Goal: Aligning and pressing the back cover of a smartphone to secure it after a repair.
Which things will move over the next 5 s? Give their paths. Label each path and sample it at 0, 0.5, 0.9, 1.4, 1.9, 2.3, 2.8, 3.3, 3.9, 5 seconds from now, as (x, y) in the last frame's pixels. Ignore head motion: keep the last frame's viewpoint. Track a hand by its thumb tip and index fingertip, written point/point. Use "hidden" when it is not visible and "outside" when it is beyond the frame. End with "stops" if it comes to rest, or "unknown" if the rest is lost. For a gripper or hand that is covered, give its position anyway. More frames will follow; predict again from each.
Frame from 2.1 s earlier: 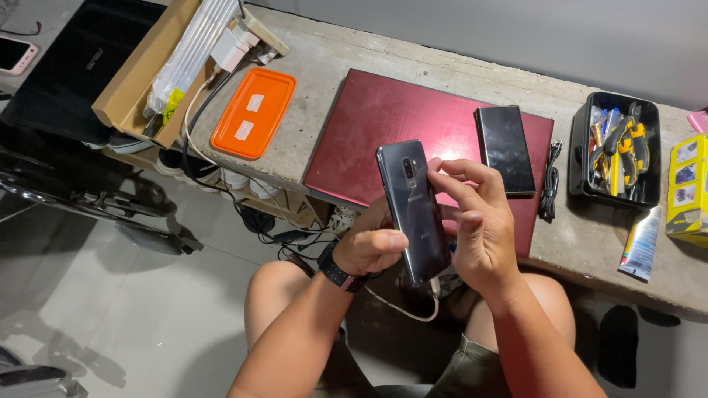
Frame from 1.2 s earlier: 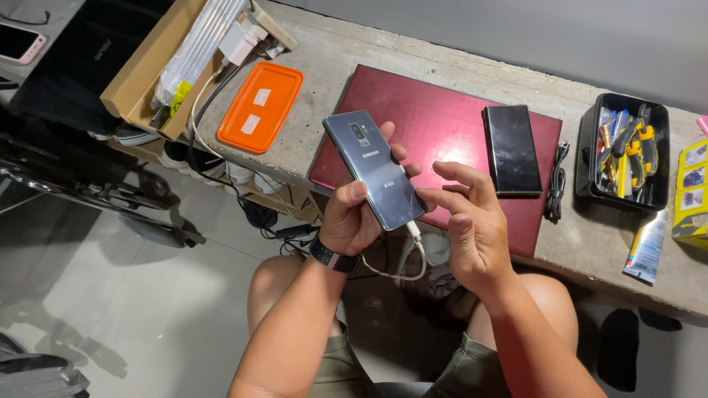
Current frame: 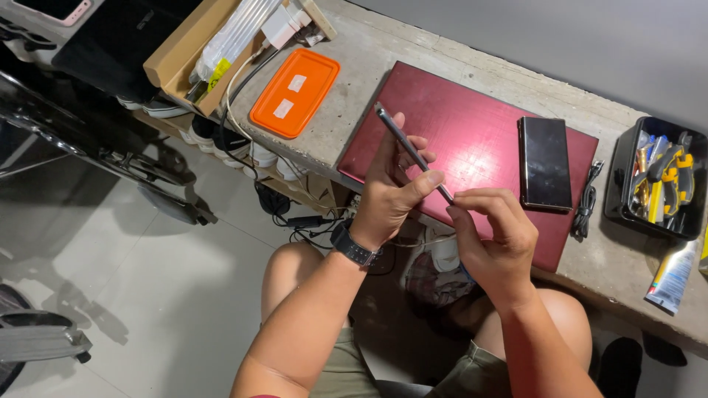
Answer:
gray Samsung smartphone: (415, 155) (453, 169) (453, 171) (454, 170) (462, 171) (468, 176) (468, 176) (468, 178) stops
left hand: (437, 177)/(399, 120) (471, 205)/(425, 139) (466, 215)/(422, 141) (466, 214)/(417, 140) (467, 218)/(427, 139) (445, 197)/(439, 144) (441, 190)/(440, 145) (442, 189)/(441, 143) (438, 189)/(437, 138) (447, 200)/(438, 141)
right hand: (451, 204)/(455, 200) (473, 200)/(482, 170) (486, 199)/(488, 179) (485, 192)/(487, 169) (490, 187)/(494, 164) (499, 186)/(504, 162) (501, 185)/(506, 162) (500, 185)/(505, 161) (499, 188)/(505, 160) (498, 188)/(502, 170)

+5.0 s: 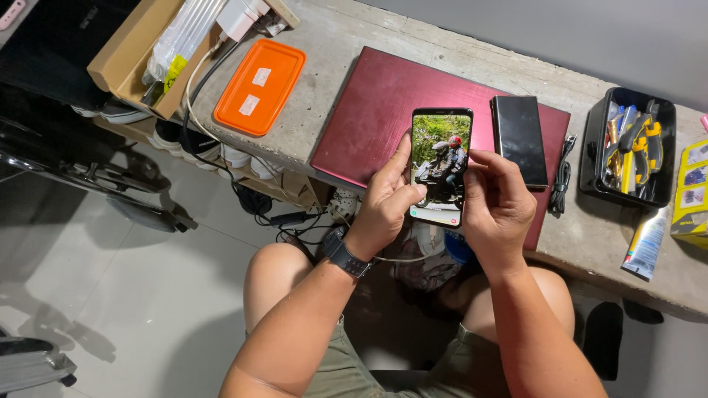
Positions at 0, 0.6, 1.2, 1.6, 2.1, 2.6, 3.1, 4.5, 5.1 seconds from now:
gray Samsung smartphone: (439, 167) (438, 167) (436, 167) (433, 166) (430, 168) (431, 163) (403, 162) (435, 193) (442, 206)
left hand: (422, 188)/(410, 127) (428, 190)/(414, 125) (443, 209)/(406, 134) (449, 219)/(406, 133) (450, 220)/(408, 135) (448, 219)/(406, 129) (403, 169)/(422, 141) (425, 181)/(460, 187) (425, 187)/(468, 201)
right hand: (472, 171)/(475, 152) (471, 170)/(475, 152) (468, 172)/(471, 154) (451, 178)/(463, 158) (445, 178)/(456, 160) (452, 180)/(464, 156) (451, 186)/(448, 166) (467, 179)/(486, 146) (512, 156)/(496, 162)

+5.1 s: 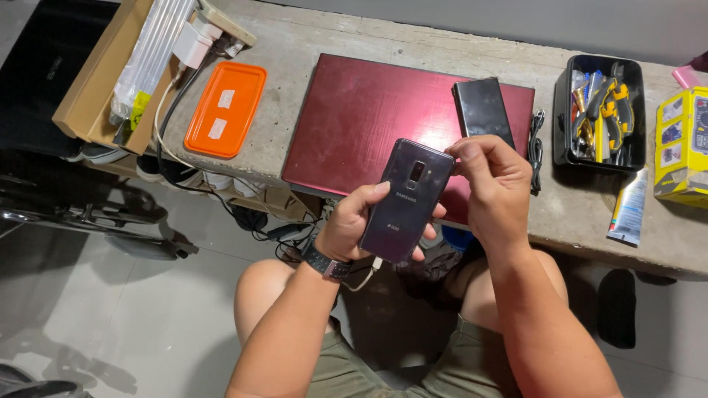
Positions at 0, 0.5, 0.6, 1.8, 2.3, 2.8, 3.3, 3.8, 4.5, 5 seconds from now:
gray Samsung smartphone: (407, 201) (398, 199) (400, 200) (422, 206) (407, 196) (371, 173) (365, 169) (364, 169) (363, 170) (345, 165)
left hand: (387, 185)/(431, 193) (373, 178)/(423, 190) (376, 179)/(425, 190) (425, 208)/(432, 224) (355, 169)/(431, 176) (321, 151)/(390, 146) (318, 146)/(382, 143) (325, 146)/(382, 142) (340, 151)/(387, 138) (354, 161)/(363, 127)
right hand: (467, 142)/(455, 150) (463, 154)/(455, 144) (457, 157)/(450, 145) (427, 165)/(443, 169) (387, 189)/(425, 122) (359, 223)/(393, 136) (368, 229)/(393, 139) (384, 227)/(393, 147) (402, 210)/(394, 151) (391, 196)/(379, 190)

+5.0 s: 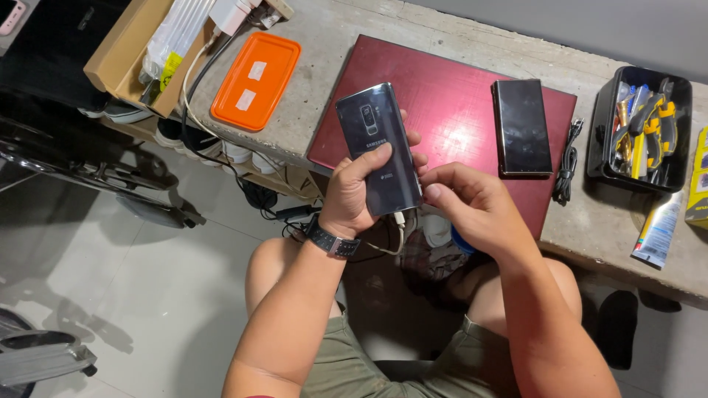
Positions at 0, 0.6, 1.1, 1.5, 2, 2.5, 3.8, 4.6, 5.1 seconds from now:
gray Samsung smartphone: (378, 150) (389, 157) (402, 164) (404, 165) (401, 160) (407, 160) (427, 187) (349, 147) (341, 147)
left hand: (389, 147)/(402, 113) (405, 161)/(417, 129) (420, 172)/(433, 140) (418, 169)/(432, 141) (372, 139)/(428, 140) (407, 141)/(440, 147) (430, 164)/(448, 134) (327, 124)/(382, 129) (313, 120)/(365, 121)
right hand: (422, 188)/(410, 179) (422, 194)/(421, 197) (433, 176)/(429, 204) (429, 176)/(428, 208) (407, 187)/(408, 156) (406, 197)/(404, 152) (446, 176)/(459, 121) (366, 233)/(355, 193) (374, 225)/(359, 198)

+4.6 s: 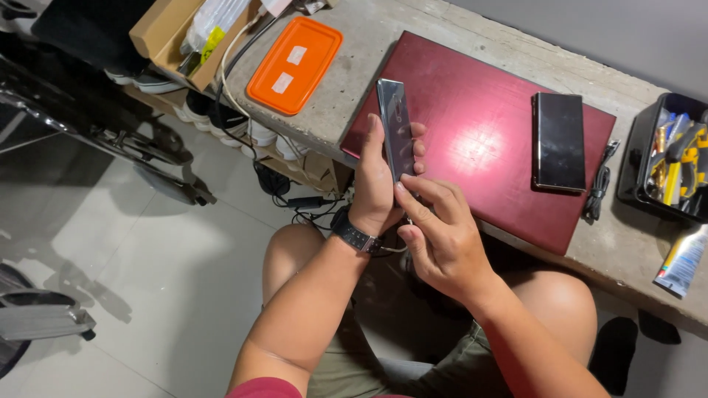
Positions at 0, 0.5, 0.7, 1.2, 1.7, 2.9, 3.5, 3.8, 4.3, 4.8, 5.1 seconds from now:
gray Samsung smartphone: (396, 138) (388, 137) (387, 135) (366, 121) (306, 58) (301, 48) (290, 63) stops
bundled black USB cable: (601, 182) (601, 182) (601, 182) (601, 182) (601, 182) (601, 182) (601, 182) (601, 182) (601, 182) (618, 157) (601, 165)
left hand: (370, 114)/(422, 126) (355, 109)/(407, 115) (352, 107)/(408, 112) (326, 97)/(388, 81) (331, 70)/(281, 27) (320, 63)/(281, 39) (448, 170)/(444, 141) (451, 168)/(444, 141) (446, 169)/(443, 142) stops
right hand: (403, 225)/(396, 184) (411, 219)/(398, 190) (420, 210)/(406, 186) (454, 177)/(453, 156) (454, 176)/(456, 155) (438, 177)/(434, 165) (505, 156)/(487, 191) (565, 141)/(596, 128) (537, 155)/(580, 126) (588, 176)/(594, 149) (587, 190)/(584, 164)

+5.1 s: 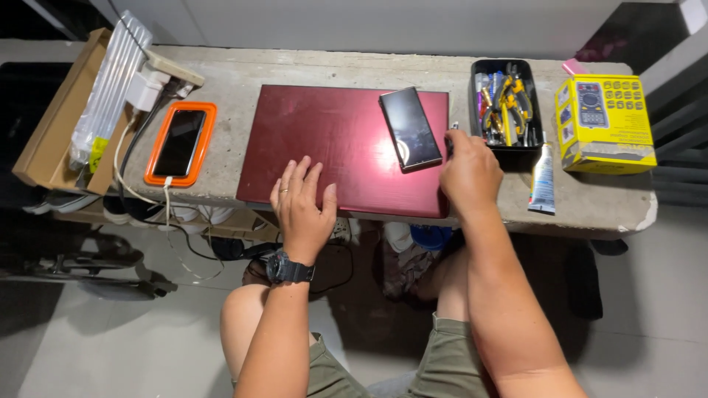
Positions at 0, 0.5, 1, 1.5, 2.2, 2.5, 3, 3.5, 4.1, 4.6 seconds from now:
bundled black USB cable: (455, 135) (455, 151) (337, 124) (193, 88) (212, 105) stops
left hand: (334, 187)/(321, 165) (347, 212)/(332, 185) (289, 171)/(295, 164) (252, 157)/(258, 160) (243, 197)/(236, 204) (229, 218)/(231, 220) (213, 235)/(229, 224) (198, 219)/(216, 214) (193, 161)/(204, 154) (247, 188)/(255, 157)
right hand: (457, 158)/(447, 138) (465, 162)/(464, 141) (360, 120)/(356, 93) (213, 84)/(208, 55) (241, 117)/(239, 120) (238, 148)/(234, 149) (240, 147)/(245, 149) (226, 171)/(222, 147) (263, 212)/(263, 212) (268, 229)/(268, 220)

